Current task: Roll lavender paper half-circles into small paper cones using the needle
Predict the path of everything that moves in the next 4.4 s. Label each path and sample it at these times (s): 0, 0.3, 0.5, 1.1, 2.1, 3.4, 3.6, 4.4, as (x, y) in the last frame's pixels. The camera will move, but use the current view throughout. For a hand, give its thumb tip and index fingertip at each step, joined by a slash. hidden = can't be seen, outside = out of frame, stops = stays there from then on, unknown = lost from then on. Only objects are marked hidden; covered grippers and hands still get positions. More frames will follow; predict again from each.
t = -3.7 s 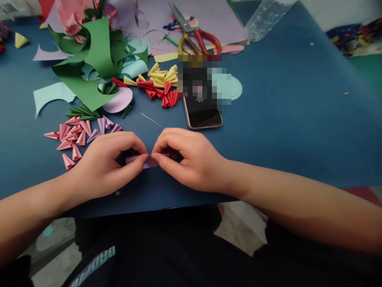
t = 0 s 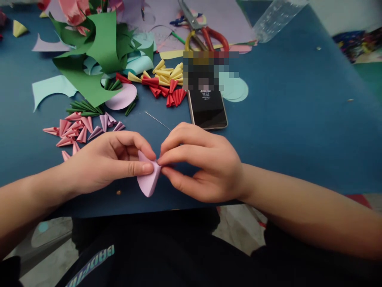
lavender paper circle: (150, 174) (151, 171) (152, 170) (152, 176) (157, 150) (157, 152) (156, 154) (160, 151)
left hand: (161, 177)/(154, 160) (164, 174)/(160, 160) (162, 167)/(159, 161) (159, 167)/(156, 173) (157, 155)/(154, 155) (150, 158)/(160, 140) (150, 158)/(162, 143) (152, 153)/(157, 160)
right hand: (165, 167)/(161, 170) (162, 164)/(162, 169) (162, 163)/(161, 168) (160, 168)/(163, 176) (160, 152)/(169, 137) (161, 154)/(158, 145) (163, 154)/(154, 149) (159, 157)/(166, 162)

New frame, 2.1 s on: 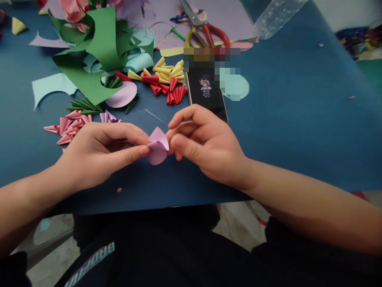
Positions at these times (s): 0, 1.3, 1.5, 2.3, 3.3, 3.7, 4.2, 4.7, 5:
lavender paper circle: (158, 147) (157, 149) (156, 151) (160, 148) (169, 150) (165, 149) (156, 140) (154, 136) (155, 140)
left hand: (158, 152)/(155, 152) (150, 155)/(160, 137) (150, 155)/(162, 140) (152, 150)/(157, 156) (146, 157)/(173, 159) (150, 151)/(161, 146) (158, 157)/(155, 130) (145, 153)/(151, 125) (152, 150)/(157, 144)
right hand: (160, 147)/(169, 134) (162, 151)/(158, 141) (164, 151)/(154, 146) (159, 153)/(166, 159) (160, 154)/(159, 163) (158, 159)/(158, 157) (161, 149)/(166, 127) (161, 146)/(161, 149) (161, 145)/(162, 151)

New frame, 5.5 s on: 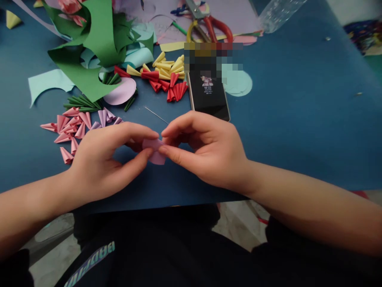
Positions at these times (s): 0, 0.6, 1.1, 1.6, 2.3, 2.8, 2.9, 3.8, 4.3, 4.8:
lavender paper circle: (155, 151) (161, 154) (161, 157) (160, 154) (163, 158) (161, 142) (163, 142) (159, 151) (158, 146) (159, 153)
left hand: (151, 152)/(159, 140) (156, 148)/(154, 143) (157, 153)/(157, 147) (160, 154)/(157, 148) (159, 158)/(157, 164) (150, 141)/(151, 130) (151, 144)/(150, 133) (156, 156)/(148, 129) (159, 164)/(157, 135) (159, 158)/(161, 143)
right hand: (157, 150)/(161, 143) (156, 146)/(156, 130) (156, 150)/(153, 138) (155, 159)/(153, 136) (158, 161)/(147, 136) (172, 138)/(160, 145) (173, 137)/(161, 145) (164, 157)/(154, 138) (155, 155)/(163, 153) (161, 158)/(168, 167)

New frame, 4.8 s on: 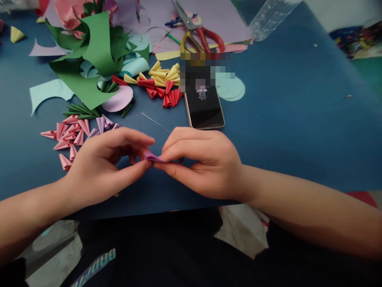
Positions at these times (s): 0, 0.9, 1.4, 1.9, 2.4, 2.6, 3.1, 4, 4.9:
lavender paper circle: (155, 159) (161, 158) (156, 150) (148, 161) (148, 158) (142, 151) (128, 140) (118, 131) (122, 143)
long metal needle: (157, 124) (157, 124) (157, 124) (157, 124) (157, 124) (157, 124) (158, 124) (135, 130) (141, 129)
left hand: (155, 164)/(156, 149) (152, 159)/(149, 164) (144, 162)/(144, 162) (154, 168)/(140, 179) (150, 165)/(149, 164) (145, 157)/(143, 159) (138, 153)/(132, 149) (133, 141)/(130, 138) (140, 149)/(136, 152)
right hand: (157, 164)/(164, 172) (152, 164)/(161, 168) (149, 162)/(162, 160) (150, 167)/(163, 174) (148, 169)/(162, 169) (151, 155)/(157, 148) (171, 125)/(166, 123) (131, 139)/(135, 129) (130, 152)/(135, 133)

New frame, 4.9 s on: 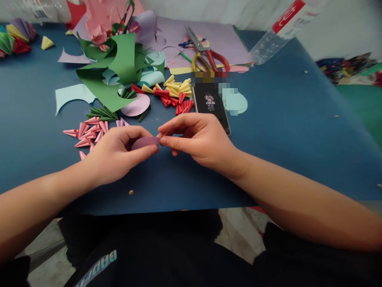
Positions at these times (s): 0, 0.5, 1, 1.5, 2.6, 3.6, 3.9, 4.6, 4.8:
long metal needle: (169, 130) (173, 132) (177, 131) (174, 130) (175, 125) (178, 121) stops
left hand: (160, 149)/(154, 152) (165, 155)/(155, 153) (163, 153)/(157, 154) (162, 152)/(151, 159) (165, 156)/(153, 158) (163, 150)/(149, 155) (160, 149)/(146, 159) (162, 150)/(151, 155) (162, 147)/(153, 152)
right hand: (155, 150)/(159, 134) (156, 159)/(157, 146) (156, 158)/(162, 151) (157, 152)/(156, 146) (153, 157)/(160, 151) (152, 152)/(158, 146) (154, 155)/(162, 148) (155, 155)/(164, 148) (154, 151)/(158, 145)

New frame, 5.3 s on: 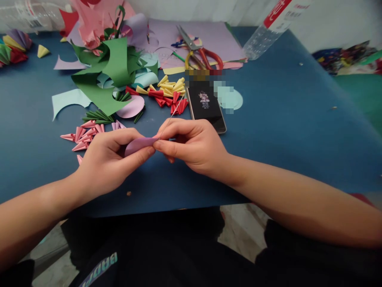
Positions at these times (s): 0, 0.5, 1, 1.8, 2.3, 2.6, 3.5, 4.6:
long metal needle: (170, 120) (170, 119) (171, 120) (178, 120) (180, 119) (180, 119) (183, 115) (180, 113)
left hand: (155, 148)/(147, 157) (154, 148)/(144, 157) (154, 150)/(148, 156) (152, 149)/(149, 156) (151, 149)/(148, 159) (151, 148)/(146, 158) (150, 144)/(145, 155) (148, 143)/(149, 147)

